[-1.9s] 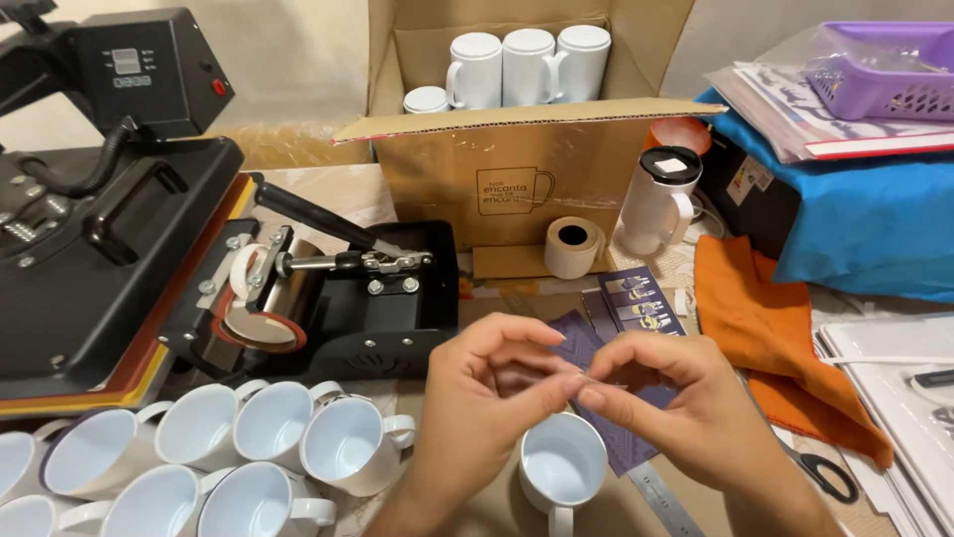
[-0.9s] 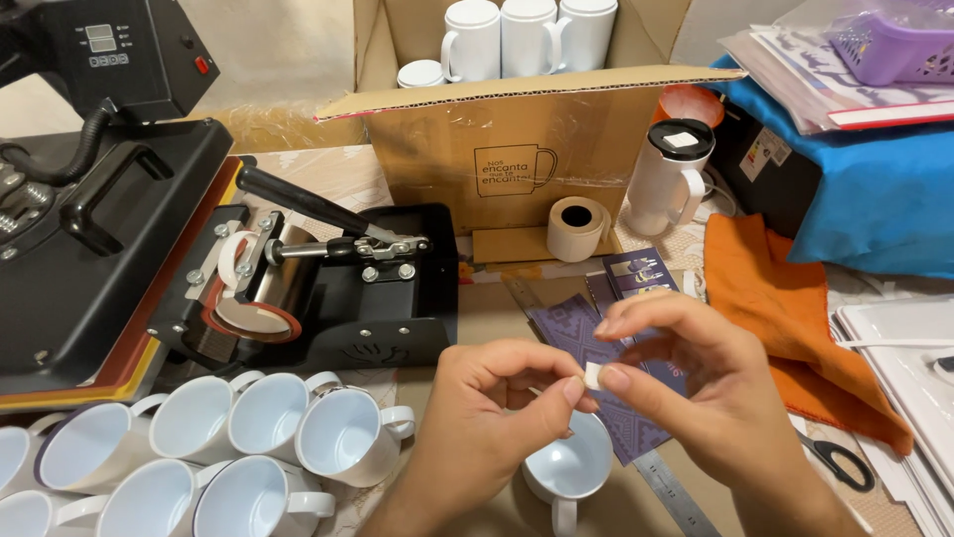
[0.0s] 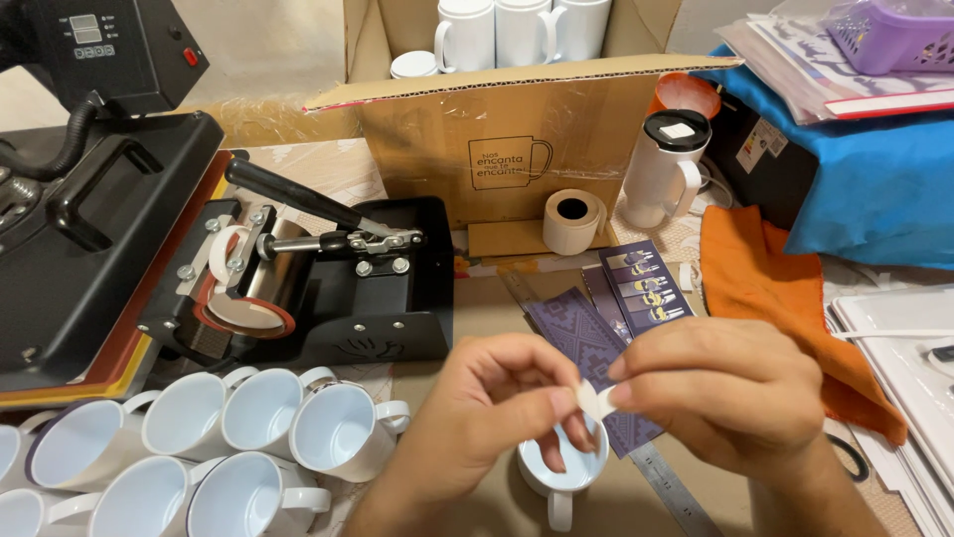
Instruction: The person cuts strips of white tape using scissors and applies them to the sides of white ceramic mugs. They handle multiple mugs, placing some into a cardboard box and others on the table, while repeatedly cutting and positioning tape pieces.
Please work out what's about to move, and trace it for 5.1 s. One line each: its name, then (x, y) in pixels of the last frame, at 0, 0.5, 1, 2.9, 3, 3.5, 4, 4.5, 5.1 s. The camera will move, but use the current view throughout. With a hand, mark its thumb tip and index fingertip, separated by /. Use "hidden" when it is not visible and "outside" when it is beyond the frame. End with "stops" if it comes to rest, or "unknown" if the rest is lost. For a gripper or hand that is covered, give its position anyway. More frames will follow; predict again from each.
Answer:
black-handled scissors: (841, 453) (841, 453) (841, 453) (841, 453) (841, 453) (841, 453) (841, 453) (781, 429) (836, 428)
white tape strip: (595, 400) (613, 379) (664, 314) (651, 391) (640, 389) (638, 411) (632, 383) (598, 375) (602, 405)
left hand: (577, 397)/(581, 403) (571, 377)/(576, 381) (582, 374)/(590, 363) (565, 374)/(571, 363) (566, 375)/(573, 371) (589, 409)/(594, 399) (578, 393)/(576, 395) (546, 395)/(550, 386) (545, 414)/(557, 409)
right hand: (646, 397)/(621, 396) (689, 369)/(751, 245) (712, 331)/(763, 248) (753, 378)/(684, 377) (750, 387)/(677, 382) (743, 411)/(671, 406) (840, 465)/(787, 352) (805, 475)/(795, 430) (800, 484)/(830, 420)

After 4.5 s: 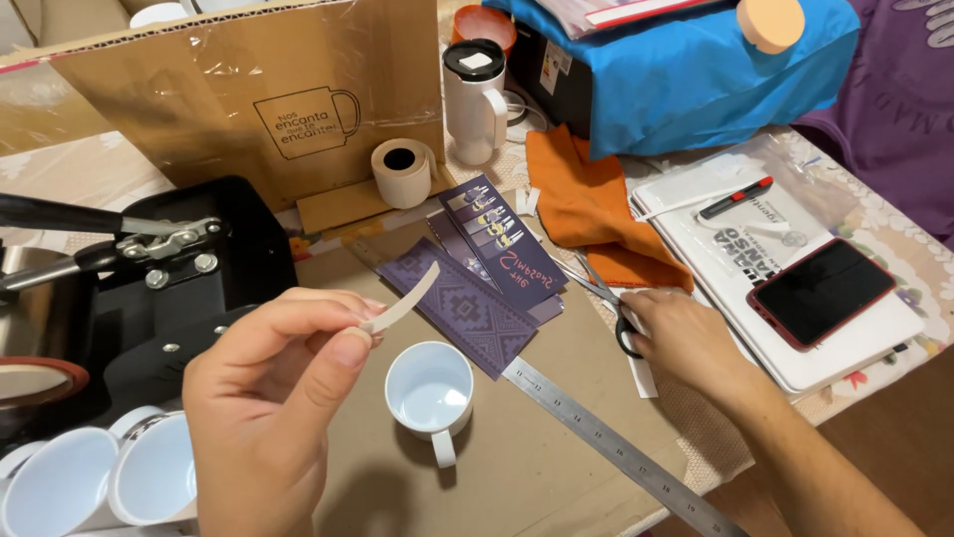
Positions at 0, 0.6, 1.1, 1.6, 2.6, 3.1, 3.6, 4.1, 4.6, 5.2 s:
black-handled scissors: (616, 306) (640, 289) (586, 336) (493, 418) (450, 363) (458, 354) (460, 377) (637, 284) (632, 314) (632, 314)
white tape strip: (405, 301) (405, 327) (417, 335) (396, 325) (378, 286) (344, 315) (262, 217) (322, 248) (405, 261) (391, 264)
short white tape piece: hidden hidden hidden hidden hidden (384, 250) (339, 257) (394, 304) (472, 345) (454, 344)
left hand: (356, 337)/(360, 327) (347, 354)/(364, 346) (356, 363)/(372, 353) (335, 340)/(350, 339) (331, 303)/(337, 303) (318, 309)/(333, 312) (256, 322)/(254, 238) (382, 328)/(303, 274) (463, 351)/(390, 286) (422, 356)/(375, 290)
right hand: (637, 336)/(625, 304) (624, 343)/(636, 284) (638, 175)/(636, 173) (456, 493)/(478, 427) (413, 430)/(441, 387) (421, 413)/(448, 382) (445, 430)/(452, 387) (649, 315)/(639, 279) (534, 357)/(529, 321) (471, 346)/(463, 333)

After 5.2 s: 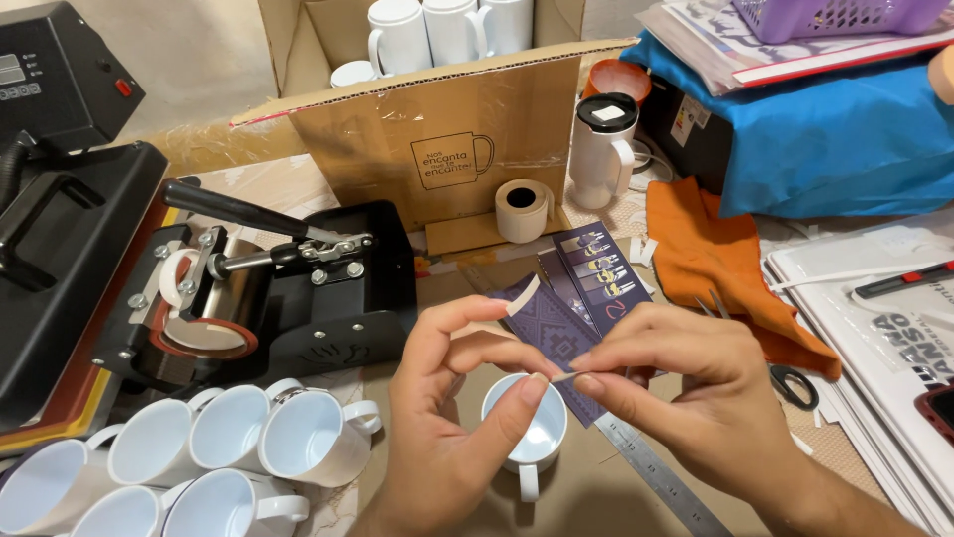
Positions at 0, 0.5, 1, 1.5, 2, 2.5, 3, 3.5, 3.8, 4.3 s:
purple patterned transfer sheet with white back: (563, 343) (563, 343) (564, 346) (566, 285) (546, 307) (523, 368) (513, 389) (502, 430) (484, 406) (498, 400)
white tape strip: (523, 295) (386, 280) (354, 284) (378, 217) (385, 255) (409, 313) (430, 362) (448, 405) (422, 407) (460, 403)
short white tape piece: (566, 376) hidden hidden hidden hidden hidden hidden hidden (558, 333) (555, 381)
left hand: (539, 381)/(506, 316) (433, 375)/(364, 311) (415, 381)/(337, 317) (499, 370)/(381, 239) (452, 328)/(389, 271) (471, 427)/(424, 373) (488, 466)/(438, 398) (541, 520)/(449, 420) (541, 490)/(429, 430) (507, 476)/(454, 416)
right hand: (579, 381)/(574, 368) (533, 326)/(487, 256) (539, 319)/(481, 247) (620, 234)/(619, 156) (643, 306)/(672, 241) (589, 422)/(605, 345) (567, 492)/(577, 419) (551, 453)/(505, 429) (548, 437)/(561, 346) (549, 459)/(561, 388)

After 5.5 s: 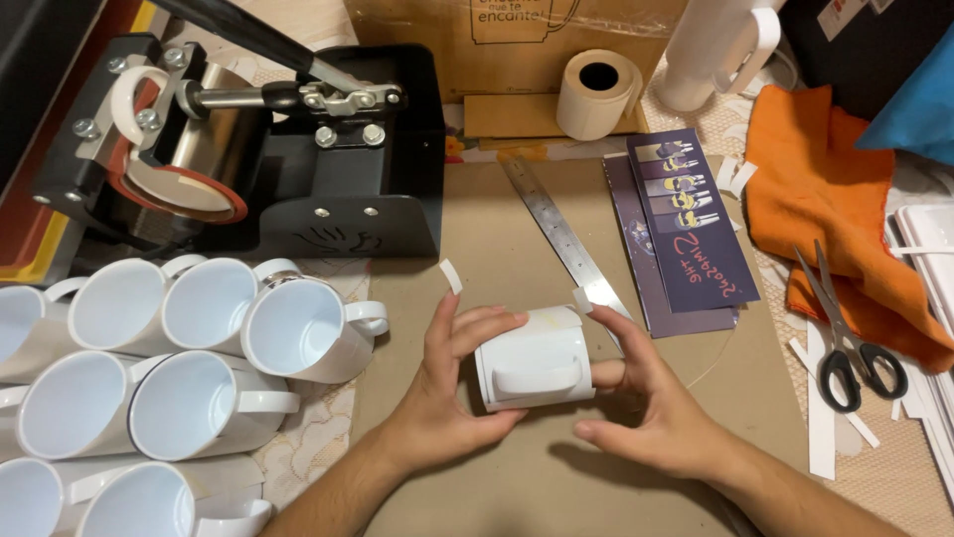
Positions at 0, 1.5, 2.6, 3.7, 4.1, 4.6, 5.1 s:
white ceramic mug: (534, 361) (546, 377) (560, 387) (512, 336) stops
purple patterned transfer sheet with white back: (531, 328) (548, 346) (561, 361) (510, 331) stops
white tape strip: (450, 276) (476, 301) (455, 345) hidden hidden hidden hidden
short white tape piece: (581, 300) (575, 307) hidden (562, 363) (555, 355) (554, 356) (548, 358)
left hand: (528, 407)/(453, 298) (534, 422)/(479, 320) (533, 432)/(456, 364) (542, 432)/(554, 512) (553, 476)/(565, 516) (554, 463)/(571, 507) (545, 471)/(548, 519)
right hand: (582, 418)/(592, 310) (586, 411)/(582, 318) (611, 355)/(609, 295) (584, 362)/(575, 379) (570, 356)/(560, 373) (559, 356)/(552, 370) (541, 357)/(590, 385)

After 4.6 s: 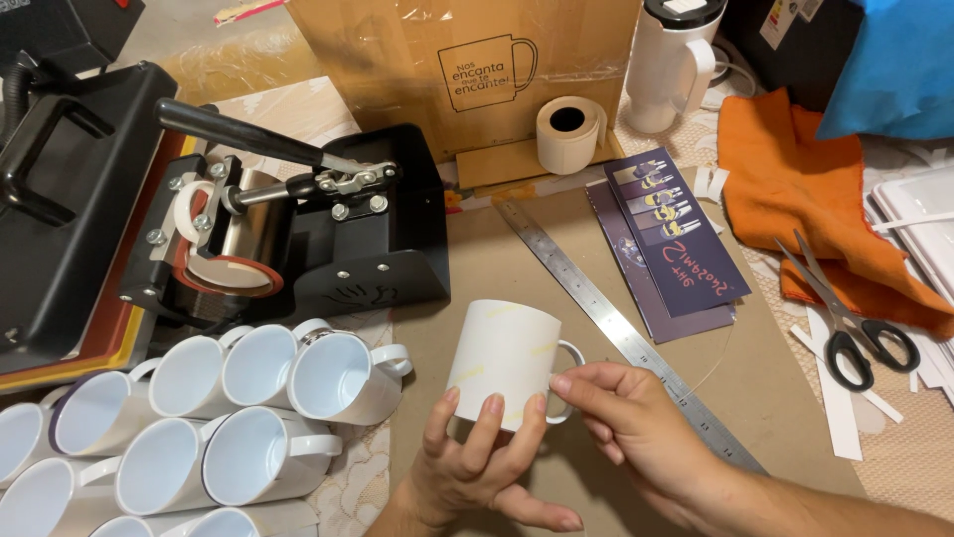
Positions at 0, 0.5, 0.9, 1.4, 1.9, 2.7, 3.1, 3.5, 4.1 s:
white ceramic mug: (505, 364) (503, 366) (515, 368) (570, 451) (572, 441) (538, 404) (534, 406) (526, 404) (538, 409)
purple patterned transfer sheet with white back: (504, 361) (501, 363) (513, 353) (568, 434) (572, 412) (539, 429) (533, 433) (530, 427) (548, 432)
white tape strip: hidden hidden (467, 464) (475, 419) (485, 367) (580, 433) (554, 420) (552, 410) (553, 408)
left hand: (564, 482)/(572, 517) (556, 490)/(550, 529) (513, 418)/(505, 386) (552, 490)/(494, 414) (550, 496)/(478, 385) (524, 456)/(418, 325) (522, 455)/(424, 327) (525, 450)/(417, 329) (529, 460)/(426, 330)
right hand: (557, 380)/(554, 395) (541, 384)/(589, 404) (551, 376)/(601, 359) (516, 426)/(493, 399) (520, 374)/(485, 347) (575, 439)/(577, 433) (558, 416)/(570, 419) (552, 420)/(574, 406) (556, 395)/(572, 365)

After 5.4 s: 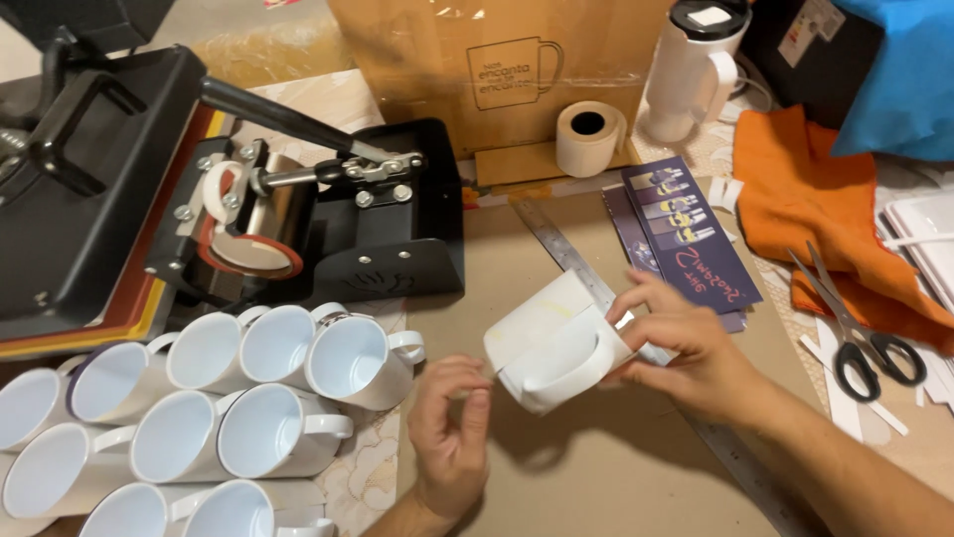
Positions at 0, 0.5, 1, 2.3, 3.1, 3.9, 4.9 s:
white ceramic mug: (556, 345) (508, 250) (511, 247) (503, 287) (479, 214) stops
purple patterned transfer sheet with white back: (541, 319) (503, 274) (499, 273) (493, 315) (483, 235) hidden hidden
left hand: (478, 403)/(483, 382) (536, 418)/(520, 427) (526, 396)/(514, 406) (557, 479)/(564, 466) (554, 441)/(551, 431) (601, 94)/outside (545, 139)/(509, 62)
right hand: (613, 370)/(614, 370) (545, 255)/(548, 251) (544, 280)/(527, 257) (537, 314)/(539, 310) (551, 280)/(539, 245) outside outside

